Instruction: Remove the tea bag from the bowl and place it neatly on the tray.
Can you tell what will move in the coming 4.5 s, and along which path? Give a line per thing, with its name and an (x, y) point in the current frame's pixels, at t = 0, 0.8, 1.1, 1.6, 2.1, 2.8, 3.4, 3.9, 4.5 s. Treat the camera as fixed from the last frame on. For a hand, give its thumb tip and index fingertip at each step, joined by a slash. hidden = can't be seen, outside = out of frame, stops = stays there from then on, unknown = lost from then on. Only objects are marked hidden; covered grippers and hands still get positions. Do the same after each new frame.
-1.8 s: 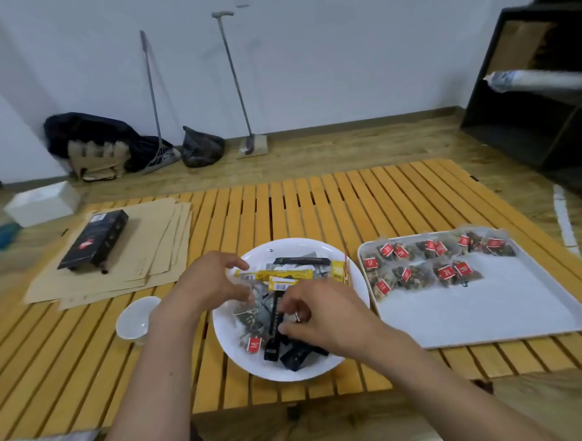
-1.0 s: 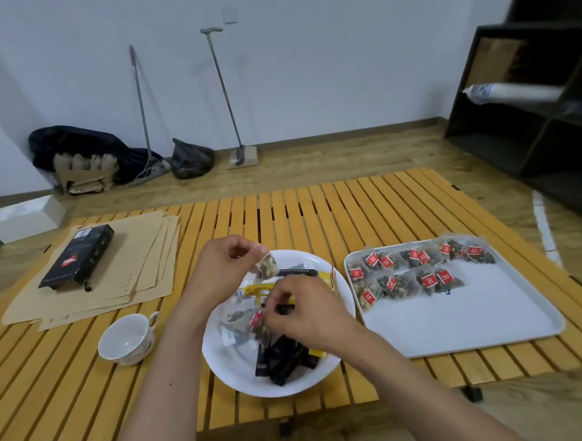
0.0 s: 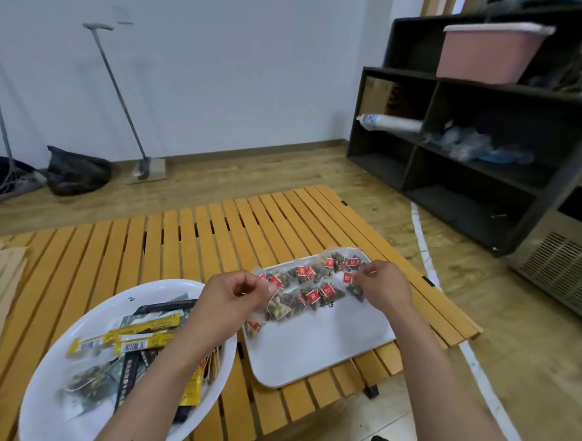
pyramid tea bag with red tag: (354, 285) (336, 273) stops
pyramid tea bag with red tag: (276, 305) (273, 301) (268, 302) (285, 298) (367, 265) (361, 280) (354, 281) stops
pyramid tea bag with red tag: (90, 382) (90, 382) (90, 382) (90, 382) (90, 382) (90, 382) (90, 382) (90, 382) (155, 315)
left hand: (275, 283)/(270, 293) (270, 281)/(269, 291) (264, 275)/(259, 294) (276, 302)/(279, 289) (282, 306)/(280, 294) (277, 309)/(278, 302) (267, 312)/(268, 299) (140, 319)/(132, 308) (130, 298)/(133, 306)
right hand: (358, 275)/(359, 277) (272, 315)/(278, 296) (280, 308)/(281, 301) (299, 279)/(291, 289) (367, 263)/(373, 259) (377, 286)/(372, 271) (371, 285)/(363, 269) (197, 328)/(192, 322) (138, 358)/(148, 303)

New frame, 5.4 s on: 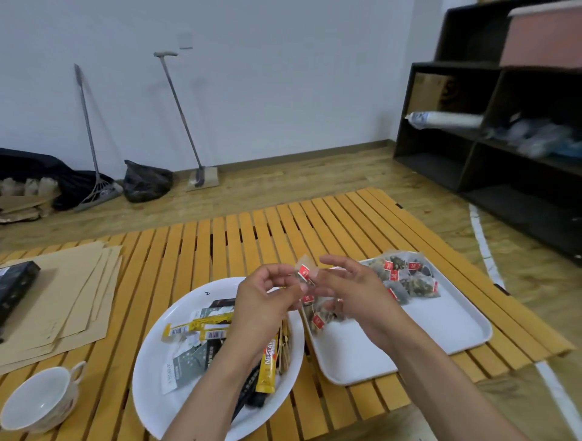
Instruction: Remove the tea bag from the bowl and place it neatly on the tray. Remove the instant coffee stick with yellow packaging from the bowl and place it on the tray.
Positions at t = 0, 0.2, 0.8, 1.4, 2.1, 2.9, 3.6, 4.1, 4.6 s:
pyramid tea bag with red tag: (307, 275) (321, 271) (343, 276) (442, 283) (438, 278) (420, 282) stops
yellow Nescafe coffee stick: (269, 356) (269, 356) (269, 356) (269, 356) (269, 356) (269, 356) (269, 356) (269, 356) (227, 338)
left hand: (303, 287)/(294, 270) (322, 280)/(307, 261) (335, 279)/(334, 276) (354, 340)/(359, 316) (353, 359)/(354, 326) (365, 348)/(356, 321) (342, 359)/(344, 329) (262, 316)/(261, 312) (239, 327)/(235, 317)
right hand: (311, 273)/(316, 262) (332, 270)/(328, 269) (354, 282)/(354, 273) (450, 274)/(439, 270) (430, 285)/(434, 271) (387, 324)/(372, 315) (408, 343)/(395, 315) (339, 304)/(336, 307) (271, 299)/(273, 285)

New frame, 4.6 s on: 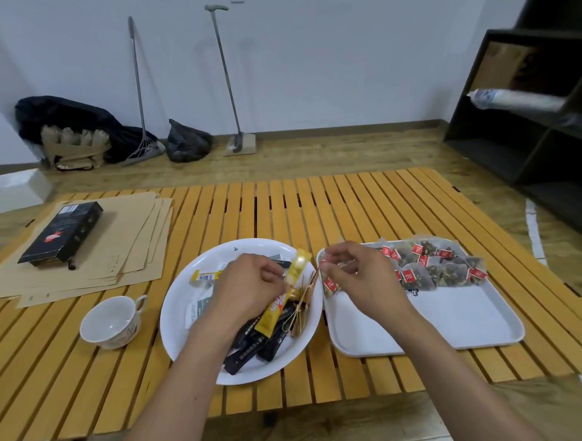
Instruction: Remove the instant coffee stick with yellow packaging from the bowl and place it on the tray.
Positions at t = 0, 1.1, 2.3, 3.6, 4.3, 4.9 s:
yellow Nescafe coffee stick: (283, 294) (371, 300) stops
yellow Nescafe coffee stick: (269, 292) (269, 292) (251, 283) (363, 298) (389, 319) (373, 316)
yellow Nescafe coffee stick: (209, 275) (209, 275) (250, 273) (349, 283) (342, 270) (359, 285)
left hand: (288, 286)/(285, 276) (347, 317)/(363, 302) (218, 284)/(243, 271) (341, 296)/(347, 280) (319, 270)/(316, 268) (329, 282)/(326, 282)
right hand: (324, 263)/(326, 251) (393, 304)/(402, 299) (375, 275)/(378, 278) (386, 282)/(380, 273) (421, 318)/(422, 313) (398, 294)/(412, 291)

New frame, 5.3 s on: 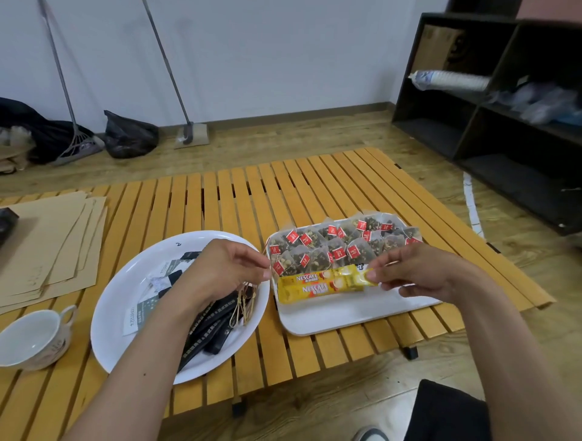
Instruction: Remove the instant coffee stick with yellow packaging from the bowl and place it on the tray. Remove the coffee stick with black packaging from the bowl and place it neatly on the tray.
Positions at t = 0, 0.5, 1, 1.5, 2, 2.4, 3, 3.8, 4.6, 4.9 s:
yellow Nescafe coffee stick: (329, 286) (319, 301) stops
black coffee stick: (188, 344) (188, 344) (188, 344) (188, 344) (188, 344) (188, 344) (190, 338) (240, 247) (309, 248) (319, 276)
black coffee stick: (191, 256) (191, 256) (191, 256) (191, 256) (191, 256) (191, 256) (191, 256) (214, 228) (262, 234) (280, 236)
bunch of black coffee sticks: (210, 323) (210, 323) (204, 310) (207, 299) (184, 274) (211, 264) (171, 237) (192, 211) (259, 233) (244, 225)
left hand: (271, 275)/(269, 268) (228, 275)/(220, 270) (228, 335)/(181, 290) (202, 315)/(193, 298) (178, 299)/(172, 288) (210, 285)/(212, 246) (175, 265)/(165, 252) (212, 234)/(216, 230) (276, 252)/(275, 254) (268, 246)/(262, 243)
right hand: (368, 282)/(370, 277) (357, 295)/(370, 294) (278, 278)/(294, 277) (282, 278)/(294, 277) (271, 281)/(281, 280) (232, 257)/(241, 246) (215, 317)/(205, 314) (275, 251)/(275, 237) (341, 251)/(343, 241) (349, 271)/(361, 256)

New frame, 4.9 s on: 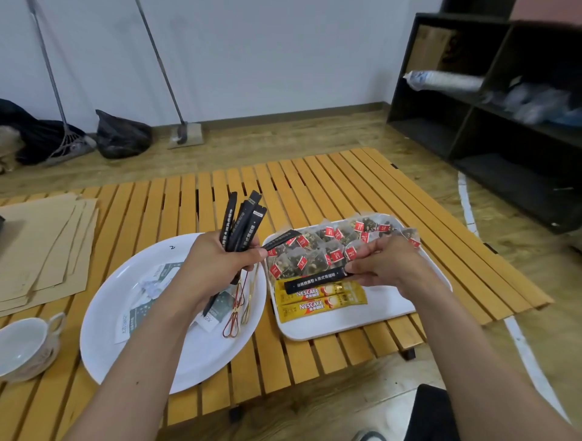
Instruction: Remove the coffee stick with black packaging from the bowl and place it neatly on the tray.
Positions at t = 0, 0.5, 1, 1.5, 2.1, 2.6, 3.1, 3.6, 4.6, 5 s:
black coffee stick: (277, 241) (288, 256) (298, 256) (303, 252) (314, 240) (291, 262) (304, 281) (312, 290) stops
bunch of black coffee sticks: (240, 229) (253, 234) (263, 235) (266, 236) (254, 226) (264, 229) (270, 238) (265, 243) (261, 248) (252, 245)
black coffee stick: hidden hidden hidden hidden hidden hidden hidden hidden (304, 267) (317, 285)
left hand: (265, 250)/(259, 246) (276, 262)/(268, 247) (288, 271)/(277, 252) (285, 264)/(280, 255) (280, 239)/(276, 246) (287, 257)/(284, 252) (292, 271)/(282, 262) (286, 243)/(278, 266) (281, 286)/(275, 273) (278, 274)/(265, 268)
right hand: (348, 274)/(359, 258) (341, 263)/(354, 254) (322, 252)/(327, 240) (331, 250)/(327, 240) (329, 232)/(335, 229) (332, 246)/(325, 239) (341, 277)/(337, 269) (342, 282)/(353, 271) (333, 267)/(335, 257) (353, 279)/(351, 276)

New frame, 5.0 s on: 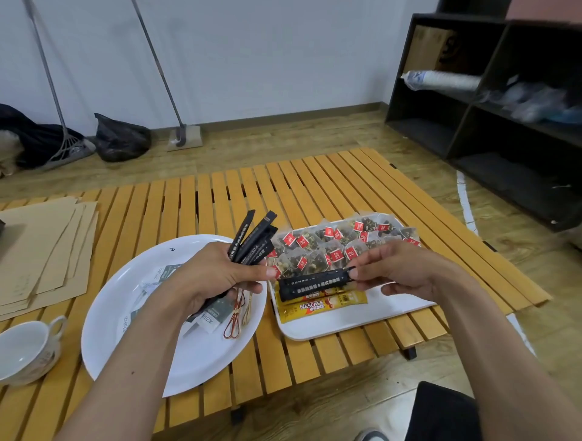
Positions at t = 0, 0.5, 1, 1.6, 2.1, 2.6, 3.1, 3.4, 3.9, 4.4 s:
bunch of black coffee sticks: (252, 246) (254, 258) (269, 265) (256, 251) (269, 239) (266, 239) (253, 238) (257, 241) (263, 247) (246, 237)
black coffee stick: hidden hidden hidden (308, 269) (319, 284) (309, 256) (311, 274) stops
left hand: (278, 274)/(265, 268) (280, 257)/(274, 271) (298, 271)/(299, 281) (278, 274)/(272, 275) (294, 258)/(281, 269) (289, 268)/(282, 263) (276, 253)/(268, 268) (282, 244)/(278, 262) (286, 268)/(281, 269) (266, 258)/(268, 255)
right hand: (353, 279)/(351, 276) (344, 288)/(357, 290) (305, 266)/(305, 266) (338, 259)/(335, 259) (319, 295)/(323, 283) (336, 246)/(331, 248) (340, 269)/(348, 262) (336, 262)/(354, 263) (331, 260)/(328, 244) (332, 266)/(327, 249)

